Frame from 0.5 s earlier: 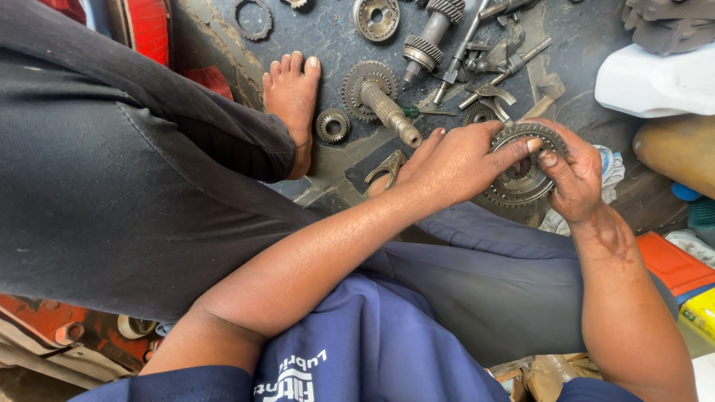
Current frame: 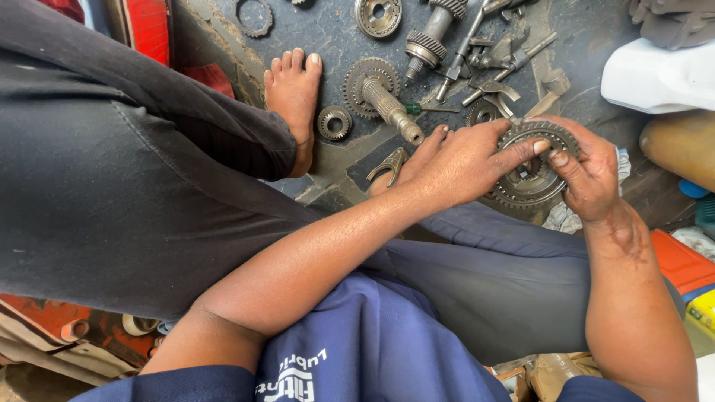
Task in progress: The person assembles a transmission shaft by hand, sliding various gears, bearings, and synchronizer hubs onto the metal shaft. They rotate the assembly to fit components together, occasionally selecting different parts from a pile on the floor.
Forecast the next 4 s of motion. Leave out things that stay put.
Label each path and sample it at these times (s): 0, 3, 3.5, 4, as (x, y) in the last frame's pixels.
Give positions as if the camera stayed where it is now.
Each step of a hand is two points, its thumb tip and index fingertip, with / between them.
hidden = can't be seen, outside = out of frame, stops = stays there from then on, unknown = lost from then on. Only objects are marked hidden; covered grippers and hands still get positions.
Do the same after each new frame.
large toothed gear with synchronizer hub: (533, 164) (451, 97) (460, 99) (477, 104)
left hand: (536, 146)/(512, 141) (434, 99)/(401, 99) unknown

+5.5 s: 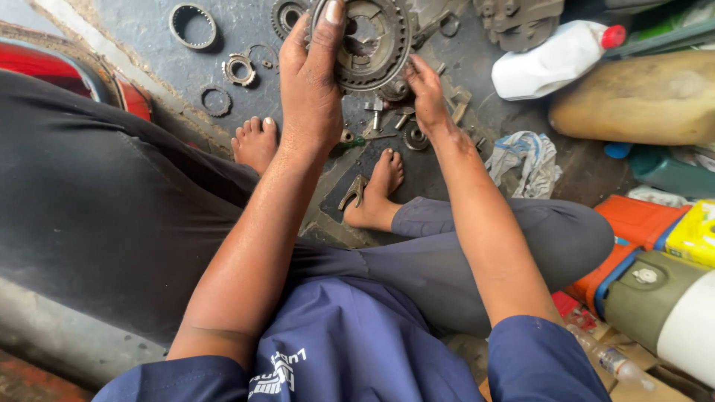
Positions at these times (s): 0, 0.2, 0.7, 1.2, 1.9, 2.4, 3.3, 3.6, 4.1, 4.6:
large toothed gear with synchronizer hub: (363, 40) (366, 43) (405, 64) (425, 68) (427, 69) (427, 71) (419, 73) (400, 62) (367, 46) (358, 42)
transmission shaft with several helical gears: (397, 85) (416, 80) (436, 57) (405, 68) (398, 71) (409, 73) (411, 80) (448, 63) (438, 81) (420, 68)
left hand: (329, 22)/(347, 11) (333, 24)/(352, 21) (389, 39)/(401, 43) (424, 48)/(415, 54) (430, 46)/(412, 45) (430, 51)/(408, 41) (396, 40)/(397, 63) (371, 36)/(369, 52) (336, 26)/(340, 40) (326, 20)/(330, 30)
right hand: (405, 68)/(397, 59) (437, 56)/(415, 64) (451, 47)/(436, 41) (422, 61)/(407, 46) (412, 62)/(397, 51) (434, 58)/(411, 49) (426, 61)/(421, 55) (501, 60)/(474, 43) (504, 98)/(474, 71) (487, 74)/(461, 83)

